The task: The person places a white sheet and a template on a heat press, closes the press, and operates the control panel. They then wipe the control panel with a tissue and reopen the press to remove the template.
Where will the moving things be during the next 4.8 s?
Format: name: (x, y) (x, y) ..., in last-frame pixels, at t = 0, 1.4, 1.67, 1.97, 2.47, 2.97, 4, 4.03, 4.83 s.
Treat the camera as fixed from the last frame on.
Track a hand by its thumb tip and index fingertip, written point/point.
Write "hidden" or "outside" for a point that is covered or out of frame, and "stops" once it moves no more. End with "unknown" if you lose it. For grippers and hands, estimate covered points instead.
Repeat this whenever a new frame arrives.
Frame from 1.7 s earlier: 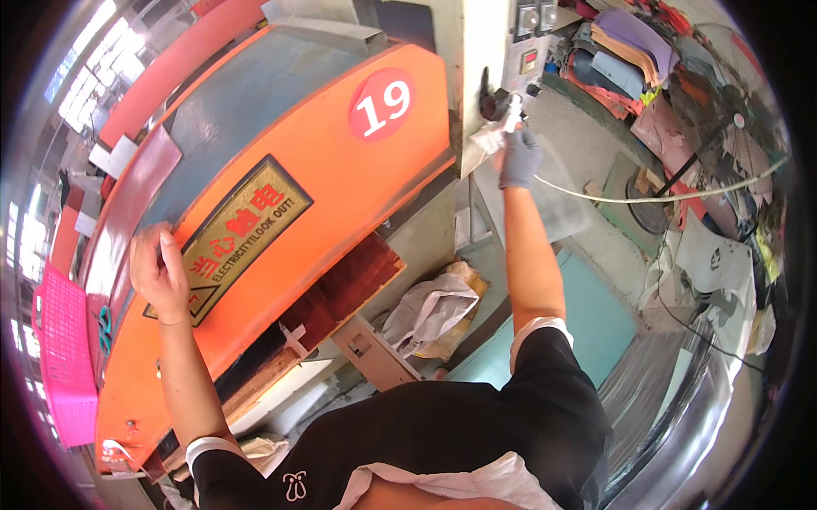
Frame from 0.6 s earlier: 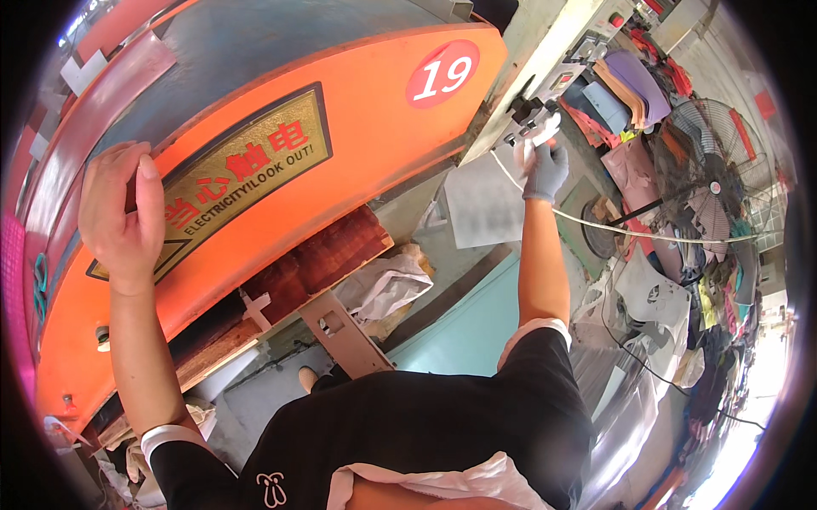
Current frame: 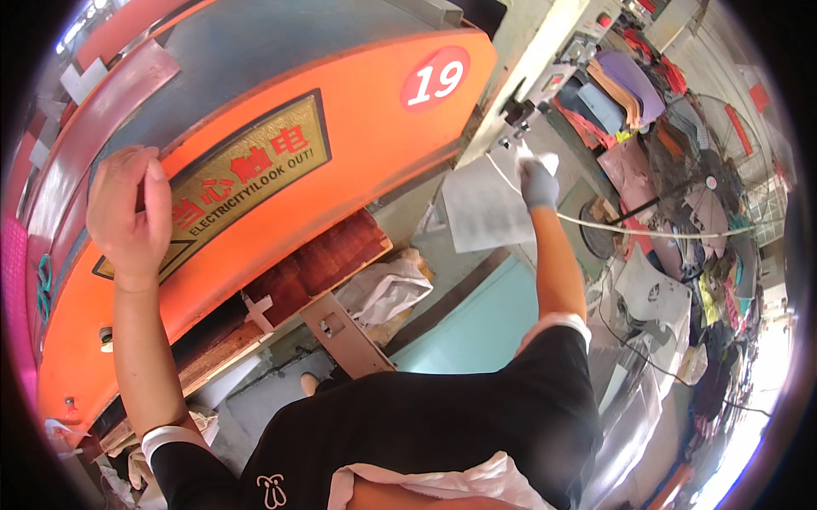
white tissue: (539, 159) (516, 121) (515, 118) (527, 105) (493, 116) (527, 100) (497, 138) (498, 139) (545, 96)
right hand: (521, 168)/(521, 165) (529, 99)/(518, 94) (535, 98)/(524, 92) (531, 87)/(524, 97) (489, 119)/(498, 116) (525, 91)/(518, 91) (483, 124)/(483, 123) (485, 126)/(487, 123) (502, 119)/(511, 113)

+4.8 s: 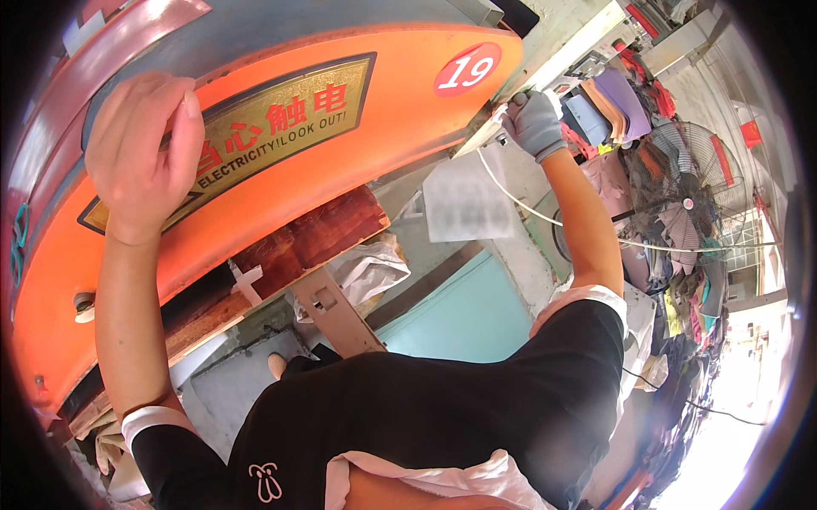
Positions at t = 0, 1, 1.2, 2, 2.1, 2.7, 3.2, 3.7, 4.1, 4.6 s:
white tissue: (549, 102) (481, 216) (463, 240) (366, 235) (379, 256) (523, 115) (497, 109) (526, 107) (521, 95) (524, 85)
left hand: (184, 89)/(186, 77) (321, 187)/(297, 101) (414, 255)/(400, 194) (362, 225)/(373, 209) (362, 238)/(382, 228) (342, 275)/(346, 236) (337, 279)/(345, 244) (331, 307)/(337, 289) (339, 307)/(345, 286) (338, 305)/(343, 283)
right hand: (505, 117)/(514, 113) (546, 219)/(509, 179) (531, 243)/(491, 198) (424, 257)/(411, 228) (412, 252)/(393, 236) (527, 126)/(524, 128) (502, 110)/(497, 112) (528, 107)/(519, 109) (525, 96)/(512, 96) (518, 92)/(511, 94)

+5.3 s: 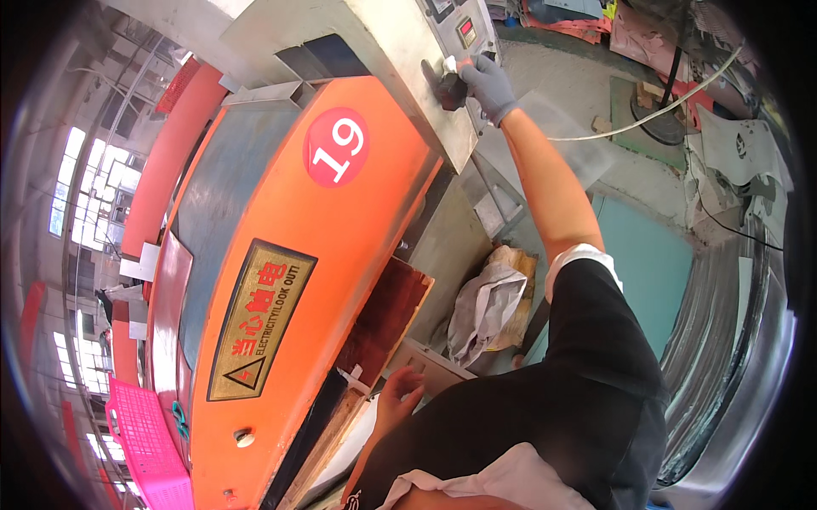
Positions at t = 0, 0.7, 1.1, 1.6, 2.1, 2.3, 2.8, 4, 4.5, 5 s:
white tissue: (452, 64) (452, 117) (439, 78) (475, 97) (457, 89) (439, 80) (405, 224) (362, 314) (425, 352) (421, 347)
left hand: (422, 390)/(410, 368) (416, 385)/(408, 362) (424, 386)/(413, 364) (420, 391)/(411, 370) (429, 378)/(424, 355) (430, 380)/(426, 358) (394, 357)/(379, 332) (355, 306)/(364, 306) (431, 350)/(431, 347) (425, 346)/(423, 339)
right hand: (458, 66)/(457, 72) (464, 105)/(450, 101) (447, 86)/(449, 82) (474, 115)/(478, 108) (459, 86)/(464, 83) (450, 88)/(453, 86) (414, 211)/(399, 208) (418, 352)/(373, 316) (430, 89)/(452, 70) (432, 87)/(456, 72)

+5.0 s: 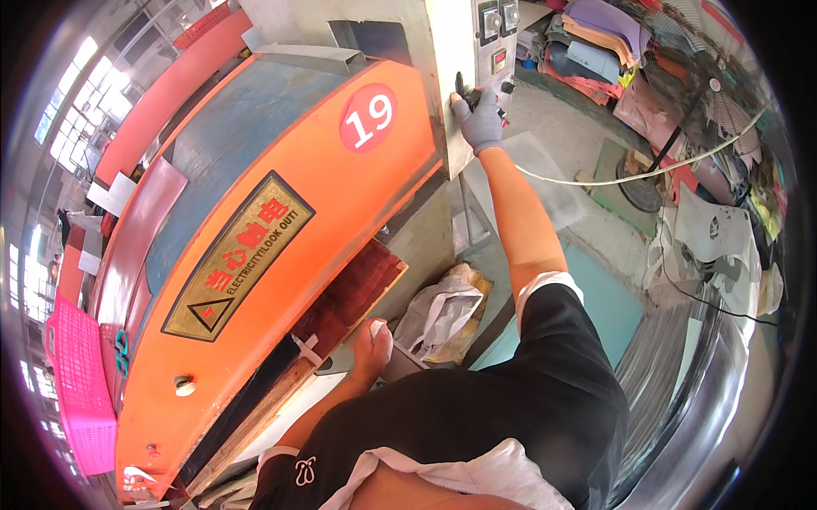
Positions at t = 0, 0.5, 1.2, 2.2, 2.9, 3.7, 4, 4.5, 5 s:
white tissue: (379, 330) (379, 330) (365, 359) (390, 338) (347, 412) hidden hidden hidden hidden
left hand: (384, 329)/(383, 324) (381, 324)/(378, 319) (367, 353)/(365, 344) (391, 334)/(388, 321) (356, 403)/(359, 408) (340, 418)/(341, 418) (345, 422)/(341, 421) (358, 420)/(354, 421) (367, 417)/(361, 415)
right hand: (453, 98)/(477, 92) (514, 173)/(470, 165) (455, 97)/(469, 86) (460, 165)/(482, 156) (380, 256)/(376, 257) (497, 144)/(494, 148) (497, 114)/(499, 122) (496, 121)/(502, 116) (478, 235)/(482, 237)

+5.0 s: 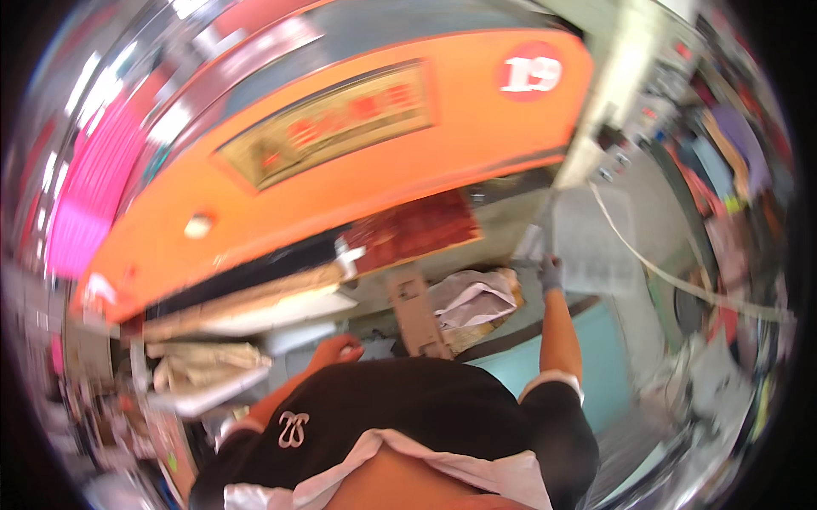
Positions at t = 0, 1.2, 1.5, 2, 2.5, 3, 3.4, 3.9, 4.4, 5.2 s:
wooden sliding press tray with black mat: (287, 274) (247, 271) (251, 269) (253, 302) (271, 324) (291, 344) stops
shoe sole-shaped template: hidden hidden hidden (192, 296) (192, 296) (223, 339) (233, 333) (262, 363) (259, 408) (328, 370)
left hand: (361, 352)/(357, 346) (232, 307)/(232, 297) (233, 315)/(234, 308) (235, 384)/(233, 372) (230, 414)/(233, 406) (220, 419)/(219, 406) stops
right hand: (545, 251)/(546, 255) (302, 277)/(313, 268) (304, 289)/(315, 279) (305, 357)/(321, 362) (317, 411)/(327, 409) (214, 353)/(224, 329) (216, 335)/(228, 319) (250, 357)/(255, 346) (268, 427)/(256, 382) (319, 369)/(320, 346)

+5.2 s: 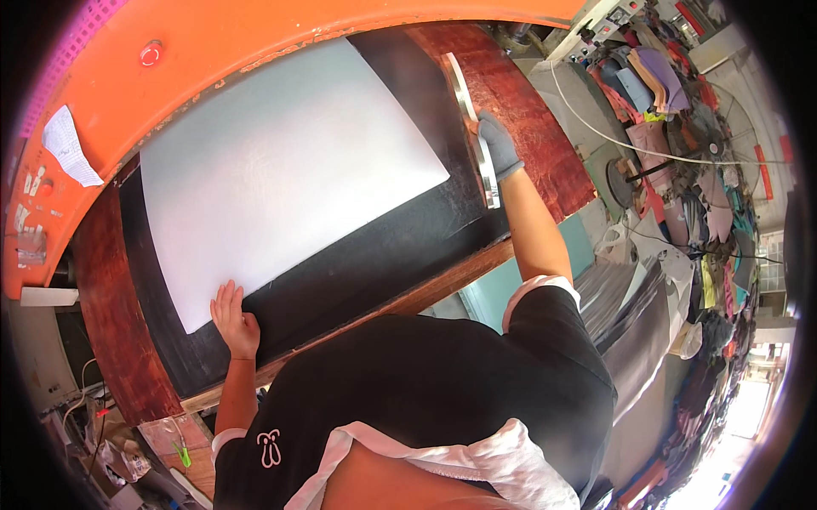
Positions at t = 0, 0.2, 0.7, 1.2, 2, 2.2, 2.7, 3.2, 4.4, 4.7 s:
white tissue: hidden hidden hidden (232, 315) (240, 319) (189, 364) (256, 422) (295, 447) (273, 369) (264, 364)
right hand: (472, 124)/(459, 110) (455, 144)/(472, 124) (469, 178)/(488, 154) (510, 183)/(426, 163) (266, 323)/(252, 324) (261, 342)/(250, 314) (271, 335)/(258, 322) (269, 342)/(259, 332) (268, 371)/(274, 367) (261, 366)/(265, 362)

